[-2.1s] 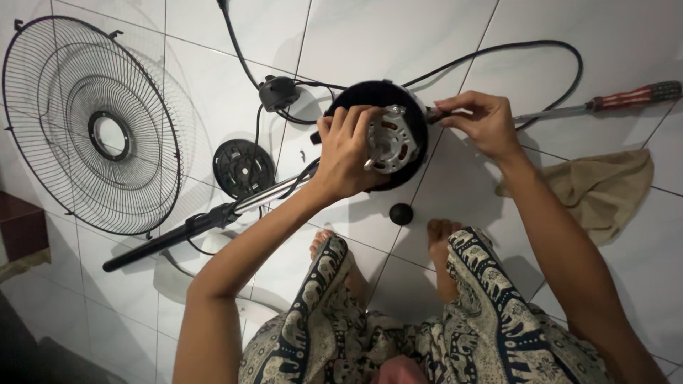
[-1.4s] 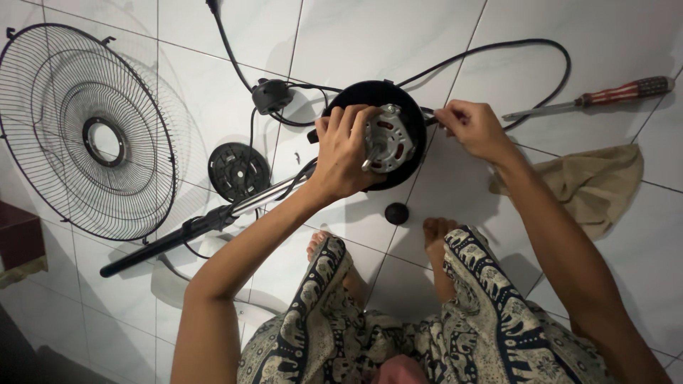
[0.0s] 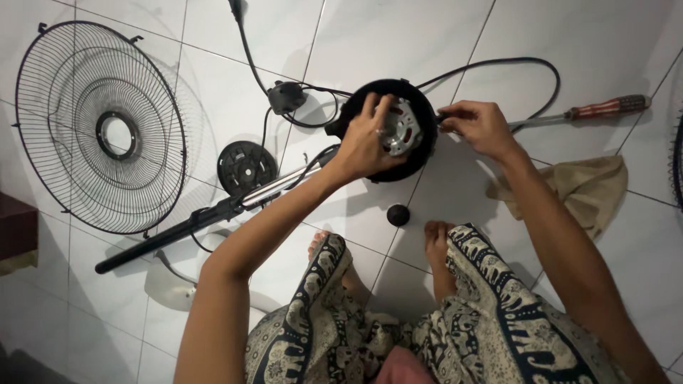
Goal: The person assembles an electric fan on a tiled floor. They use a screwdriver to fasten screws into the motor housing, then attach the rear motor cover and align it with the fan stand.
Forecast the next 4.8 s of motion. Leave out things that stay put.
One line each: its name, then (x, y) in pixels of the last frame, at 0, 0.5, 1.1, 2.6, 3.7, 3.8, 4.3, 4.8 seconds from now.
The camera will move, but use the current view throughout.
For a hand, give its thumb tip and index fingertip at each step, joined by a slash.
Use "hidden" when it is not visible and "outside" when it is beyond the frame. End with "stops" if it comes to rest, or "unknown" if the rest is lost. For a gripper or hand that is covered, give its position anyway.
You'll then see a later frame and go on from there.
fan motor with black housing and stand pole: (386, 130) (388, 132) (388, 130) (393, 109) stops
black stem-shaped oscillation knob: (443, 117) (446, 120) (444, 117) (447, 102) stops
left hand: (405, 155)/(395, 95) (408, 157)/(395, 98) (408, 156)/(397, 97) (341, 167)/(329, 177) (311, 199)/(308, 182) (301, 210)/(296, 197) (317, 225)/(307, 215) (342, 207)/(337, 181)
right hand: (446, 121)/(440, 114) (441, 102)/(452, 134) (441, 116)/(436, 111) (464, 146)/(460, 145) (459, 160)/(461, 162) (454, 162)/(456, 163) (432, 167)/(433, 168) (427, 169)/(429, 169)

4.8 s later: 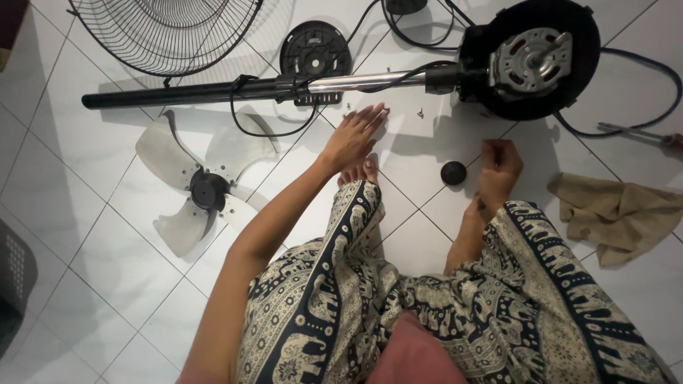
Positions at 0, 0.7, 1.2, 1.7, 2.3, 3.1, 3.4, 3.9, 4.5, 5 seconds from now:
beige cloth: (619, 213) (619, 213) (619, 213) (619, 213) (626, 214) outside outside outside stops
left hand: (375, 143)/(384, 113) (394, 87)/(391, 47) (381, 103)/(386, 81) (368, 114)/(373, 80) (382, 146)/(405, 124) (409, 134)/(437, 127) (414, 135)/(443, 129) (417, 132)/(445, 127) (426, 121)/(455, 113) (523, 108)/(554, 33)
right hand: (486, 144)/(487, 145) (477, 143)/(478, 145) (479, 141)/(479, 141) (481, 139)/(483, 140) (578, 162)/(591, 159) outside outside (589, 122)/(611, 103) (560, 77)/(559, 66) (570, 71)/(565, 62)

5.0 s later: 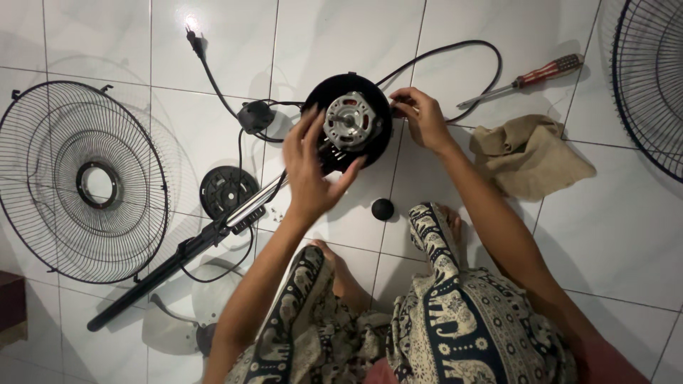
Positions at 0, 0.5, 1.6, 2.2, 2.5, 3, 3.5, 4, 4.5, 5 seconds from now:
black stem-shaped oscillation knob: (396, 106) (392, 107) (435, 122) (439, 126) (445, 145) (452, 157) (448, 158) (446, 162) (443, 160) (443, 157)
left hand: (356, 161)/(322, 123) (337, 122)/(333, 97) (342, 131)/(322, 96) (354, 144)/(328, 124) (417, 185)/(416, 175) (415, 194)/(421, 183) (421, 195)/(427, 184) (413, 190)/(419, 179) (414, 195)/(418, 182) (407, 192)/(422, 181)
right hand: (397, 103)/(392, 99) (400, 106)/(395, 97) (444, 123)/(432, 116) (457, 120)/(434, 114) (471, 134)/(442, 131) (482, 149)/(458, 139) (479, 151)/(456, 139) (476, 155)/(456, 144) (470, 148)/(446, 143) (465, 146)/(442, 140)

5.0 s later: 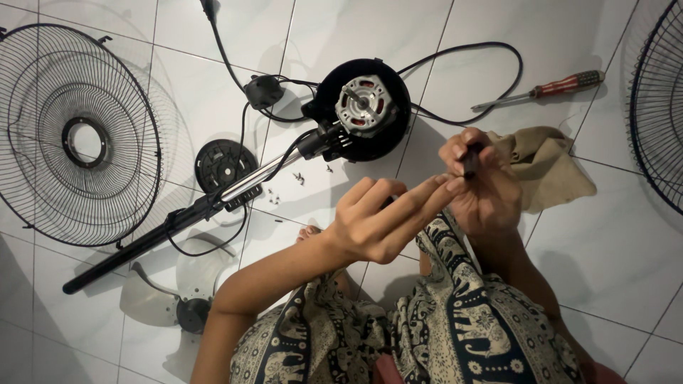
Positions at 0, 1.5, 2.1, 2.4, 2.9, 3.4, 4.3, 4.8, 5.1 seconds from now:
black stem-shaped oscillation knob: (471, 159) (442, 129) (436, 138) (437, 140) (468, 132) (459, 58) (457, 129) (381, 171) (377, 167)
small metal screw: hidden hidden hidden hidden hidden (408, 42) (378, 134) (363, 179) (362, 176)
left hand: (435, 191)/(456, 181) (385, 233)/(371, 220) (391, 231)/(377, 216) (393, 231)/(379, 216) (392, 225)/(381, 210) (390, 220)/(381, 210) (364, 195)/(351, 178) (369, 197)/(348, 169) (342, 197)/(335, 193)
right hand: (493, 150)/(469, 142) (440, 138)/(442, 129) (431, 136)/(429, 131) (430, 145)/(431, 141) (461, 125)/(468, 125) (446, 57)/(448, 47) (438, 120)/(447, 119) (365, 178)/(369, 170) (362, 176)/(367, 166)

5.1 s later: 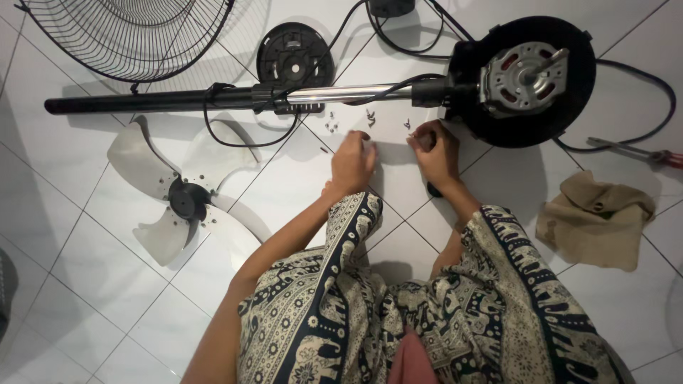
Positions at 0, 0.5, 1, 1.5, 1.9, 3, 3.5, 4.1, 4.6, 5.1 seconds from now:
small metal screw: (409, 140) (412, 135) (408, 135) (404, 132) (405, 132) (409, 125) (407, 125) (410, 131) stops
small metal screw: (371, 123) (373, 123) (374, 128) (374, 128) (375, 126) (402, 124) (403, 124) (404, 131) stops
left hand: (373, 147)/(368, 138) (376, 132)/(370, 126) (375, 132)/(372, 131) (375, 135)/(371, 132) (375, 137)/(368, 127) (395, 149)/(398, 116) (392, 150)/(399, 120) (392, 161)/(402, 131) (392, 159)/(403, 130) (392, 159)/(399, 134)
right hand: (408, 139)/(420, 132) (409, 142)/(422, 134) (404, 141)/(414, 134) (403, 135)/(412, 131) (405, 133)/(411, 131) (410, 127)/(414, 123) (409, 128)/(411, 122) (411, 135)/(414, 131) stops

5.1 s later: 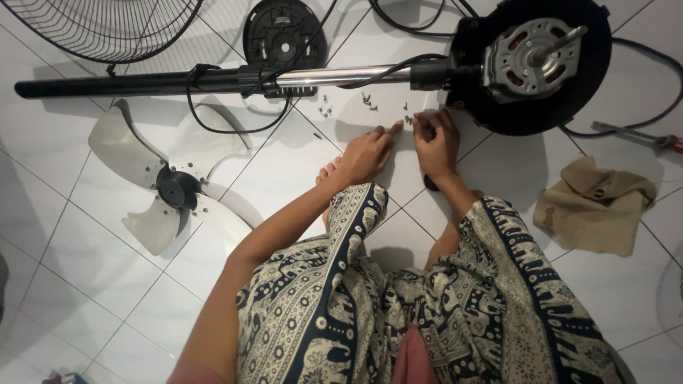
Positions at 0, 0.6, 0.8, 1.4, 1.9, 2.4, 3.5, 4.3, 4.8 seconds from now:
black stem-shaped oscillation knob: (428, 130) (427, 130) (434, 130) (444, 139) (464, 153) (465, 155) (462, 159) (449, 132) (455, 148)
small metal screw: (411, 122) (411, 125) (412, 126) (412, 130) (427, 148) (428, 150) (429, 150) (427, 125) (423, 137)
small metal screw: (374, 108) (372, 106) (372, 107) (390, 123) (421, 145) (423, 148) (425, 149) (376, 112) (375, 105)
left hand: (391, 147)/(399, 121) (379, 114)/(380, 103) (379, 113)/(379, 105) (393, 125)/(392, 119) (414, 142)/(422, 141) (415, 146)/(423, 140) (419, 149)/(426, 140) (373, 117)/(375, 110) (420, 136)/(423, 137)
right hand: (414, 121)/(417, 117) (411, 124)/(419, 122) (415, 124)/(423, 122) (416, 130)/(419, 126) (435, 147)/(433, 142) (435, 147)/(434, 146) (434, 145)/(433, 143) (434, 120)/(440, 118) (428, 139)/(437, 134)

